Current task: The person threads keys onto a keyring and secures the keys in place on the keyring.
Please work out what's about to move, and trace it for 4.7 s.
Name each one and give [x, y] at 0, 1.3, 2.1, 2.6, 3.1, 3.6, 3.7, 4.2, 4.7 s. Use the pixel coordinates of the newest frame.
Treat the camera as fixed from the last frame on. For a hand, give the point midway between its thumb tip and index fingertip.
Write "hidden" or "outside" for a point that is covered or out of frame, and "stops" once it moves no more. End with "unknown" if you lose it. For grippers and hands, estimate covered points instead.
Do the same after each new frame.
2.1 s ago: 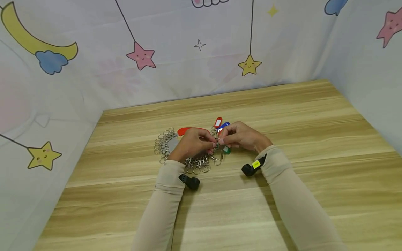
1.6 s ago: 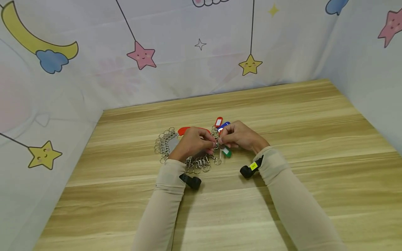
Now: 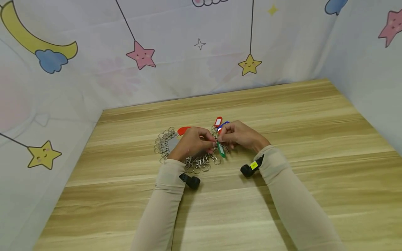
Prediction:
green key tag with small metal ring: [222, 150] [221, 144] [227, 145] [229, 145] [226, 147] [229, 148] stops

